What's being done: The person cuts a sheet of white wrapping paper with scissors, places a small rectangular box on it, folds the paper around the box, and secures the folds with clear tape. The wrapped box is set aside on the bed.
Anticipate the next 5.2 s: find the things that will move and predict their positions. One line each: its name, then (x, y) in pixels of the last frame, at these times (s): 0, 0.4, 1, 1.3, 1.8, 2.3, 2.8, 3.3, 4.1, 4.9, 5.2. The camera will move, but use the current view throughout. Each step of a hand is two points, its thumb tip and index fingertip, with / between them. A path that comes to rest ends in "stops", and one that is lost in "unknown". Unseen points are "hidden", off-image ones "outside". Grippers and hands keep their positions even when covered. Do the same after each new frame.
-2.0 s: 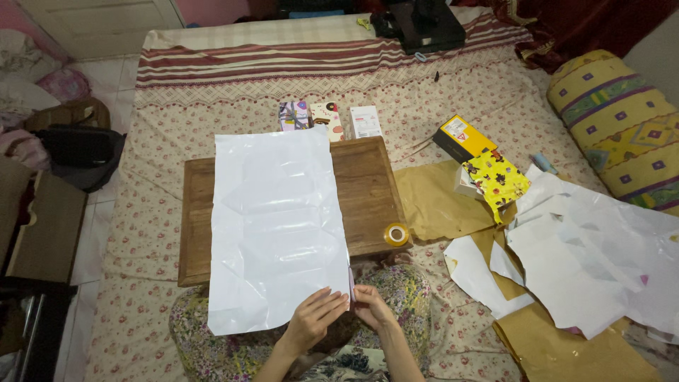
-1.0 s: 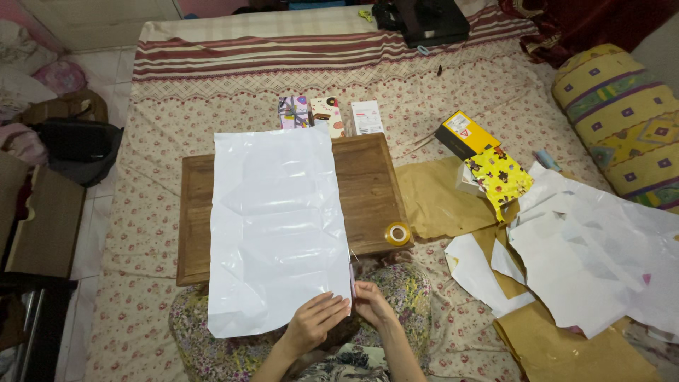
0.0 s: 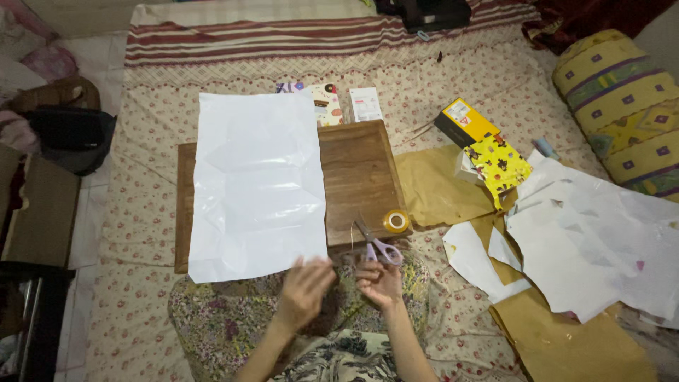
white wrapping paper sheet: (258, 187) (258, 187) (258, 187) (258, 187) (258, 187) (258, 187) (258, 183) (269, 213) (272, 220) (276, 225) (275, 225)
purple-handled scissors: (372, 243) (404, 246) (414, 255) (434, 263) (461, 273) (453, 300) (359, 249) (350, 258) stops
thin paper strip: (351, 236) (351, 236) (349, 236) (366, 241) hidden hidden hidden hidden hidden hidden hidden
left hand: (321, 277)/(333, 269) (340, 249)/(334, 241) (359, 281)/(360, 275) (353, 246)/(355, 237) (402, 228)/(407, 221) (461, 223)/(474, 182) (302, 260)/(323, 227) (316, 295)/(340, 269) (318, 298)/(342, 273) (314, 313)/(342, 288) (314, 311)/(341, 290)
right hand: (394, 259)/(379, 265) (429, 271)/(410, 278) (435, 281)/(419, 284) (453, 291)/(433, 290) (479, 303)/(459, 302) (471, 324)/(447, 318) (378, 268)/(359, 274) (353, 268)/(344, 264) (363, 281)/(353, 280) (358, 275)/(346, 272) (357, 276)/(346, 274)

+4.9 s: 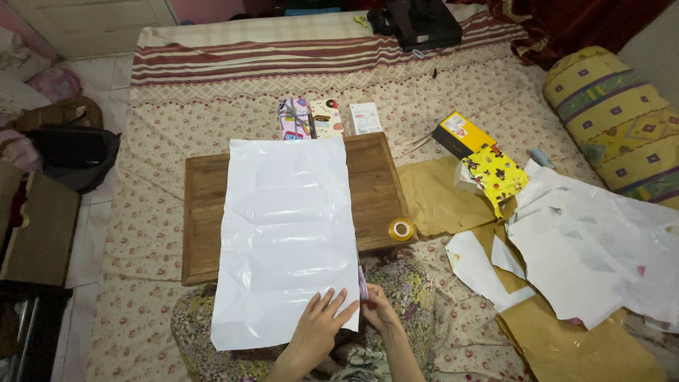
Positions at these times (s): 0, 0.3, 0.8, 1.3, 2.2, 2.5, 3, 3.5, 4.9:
purple-handled scissors: (361, 276) (360, 277) (359, 278) (359, 279) (358, 277) (358, 277) (358, 276) (467, 217) (377, 251)
left hand: (325, 328)/(353, 302) (325, 326)/(352, 304) (324, 326)/(352, 306) (325, 326)/(353, 307) (324, 327)/(352, 308) (322, 329)/(352, 312) (321, 330)/(352, 312) (327, 327)/(349, 303) (334, 225)/(324, 199)
right hand: (367, 290)/(355, 287) (366, 291)/(354, 289) (365, 290)/(355, 290) (364, 291)/(352, 289) (362, 288)/(354, 289) (362, 288)/(354, 290) (362, 288)/(353, 288) (477, 223)/(463, 221) (375, 274)/(368, 270)

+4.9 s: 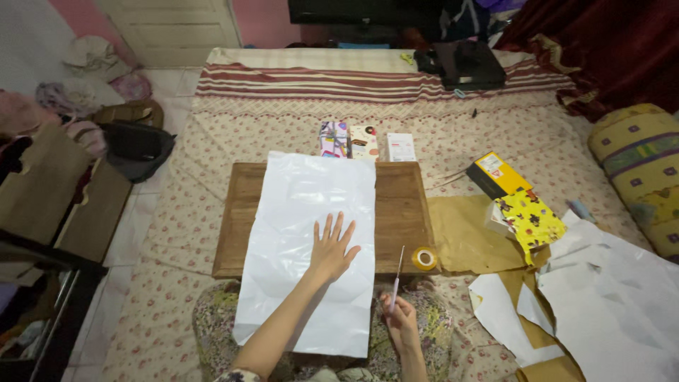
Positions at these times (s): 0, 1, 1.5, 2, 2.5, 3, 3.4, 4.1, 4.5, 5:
white wrapping paper sheet: (312, 248) (302, 236) (301, 219) (298, 218) (295, 222) (314, 225) (300, 230) (303, 231) stops
purple-handled scissors: (397, 280) (416, 281) (404, 251) (332, 294) (394, 217) (383, 290) (371, 311) (365, 290) (364, 293) (363, 296)
left hand: (359, 247)/(353, 221) (349, 296)/(358, 260) (264, 282)/(288, 263) (318, 246)/(313, 216) (327, 266)/(330, 241) (283, 253)/(290, 227) (355, 268)/(355, 237) (326, 321)/(354, 293) (329, 326)/(355, 298) (326, 321)/(351, 298)
right hand: (392, 303)/(385, 298) (406, 297)/(401, 290) (389, 268)/(393, 260) (335, 326)/(334, 319) (387, 237)/(387, 237) (378, 305)/(369, 304) (371, 337)/(363, 331) (367, 311)/(360, 304) (365, 313)/(355, 306) (363, 314)/(360, 315)

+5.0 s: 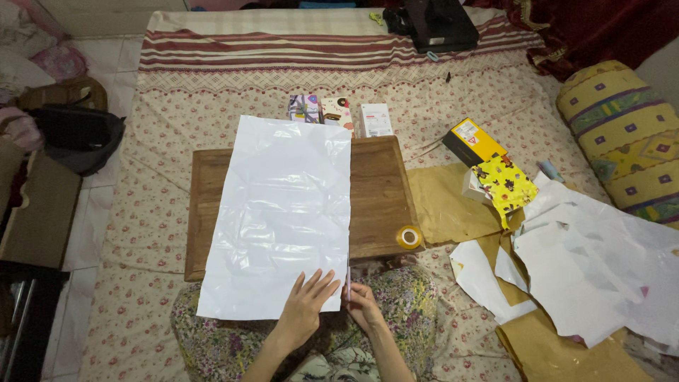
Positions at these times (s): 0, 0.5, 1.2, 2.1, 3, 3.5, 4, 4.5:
white wrapping paper sheet: (281, 216) (282, 217) (283, 219) (287, 223) (289, 229) stops
left hand: (313, 305)/(336, 280) (314, 305)/(338, 282) (313, 308)/(339, 285) (312, 315)/(339, 291) (316, 321)/(342, 294) stops

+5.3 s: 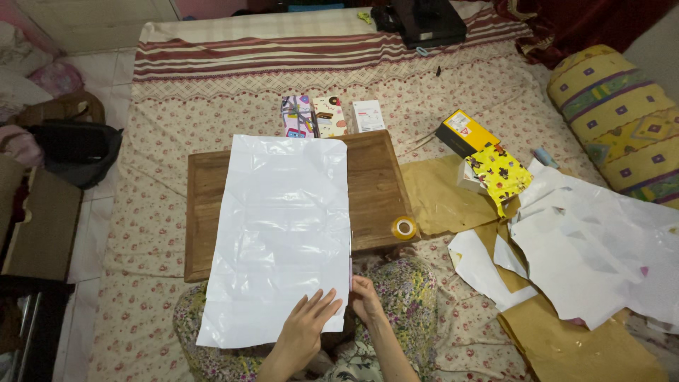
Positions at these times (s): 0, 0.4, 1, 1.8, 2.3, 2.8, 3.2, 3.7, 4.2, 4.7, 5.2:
white wrapping paper sheet: (280, 238) (279, 243) (278, 244) (272, 236) (267, 219) stops
purple-handled scissors: (350, 267) (350, 267) (349, 267) (363, 259) (421, 268) (430, 269) (465, 275) (461, 236) (459, 224) (443, 223) (438, 222)
thin paper strip: hidden hidden hidden (348, 238) (355, 239) (363, 239) hidden hidden hidden hidden hidden
left hand: (313, 326)/(338, 299) (311, 331)/(338, 305) (308, 334)/(337, 309) (307, 319)/(333, 292) (366, 265)/(367, 236) (357, 261)/(362, 249) (387, 221)/(393, 216) (458, 187)/(467, 177) (446, 181)/(442, 172) (436, 173)/(444, 168) (440, 176)/(438, 173)
right hand: (353, 281)/(344, 282) (352, 282)/(344, 283) (351, 281)/(344, 283) (367, 279)/(359, 275) (423, 289)/(411, 278) (438, 295)/(425, 285) (461, 296)/(456, 293) (450, 251)/(458, 255) (449, 234)/(455, 243) (457, 222)/(459, 225) (431, 156)/(437, 143)

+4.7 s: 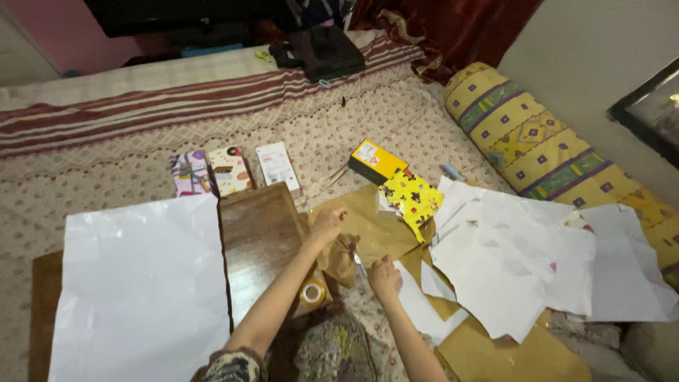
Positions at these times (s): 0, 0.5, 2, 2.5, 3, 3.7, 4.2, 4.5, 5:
white wrapping paper sheet: (142, 308) (142, 308) (142, 308) (144, 303) (141, 304) (137, 307) (170, 310) (174, 319) (170, 320)
white Redmi phone box: (276, 166) (276, 166) (336, 238) (88, 348) outside outside outside outside outside
left hand: (341, 218)/(347, 211) (344, 221)/(342, 218) (289, 317)/(289, 304) outside/(123, 378) outside (43, 373)/(30, 346) (117, 370)/(107, 342) outside outside
right hand: (373, 262)/(377, 263) (337, 198)/(340, 184) (379, 264)/(353, 251) (189, 325)/(164, 285) (156, 338)/(115, 313) (218, 319)/(231, 291) (255, 313)/(259, 293) (275, 340)/(258, 328) (204, 349)/(190, 290)

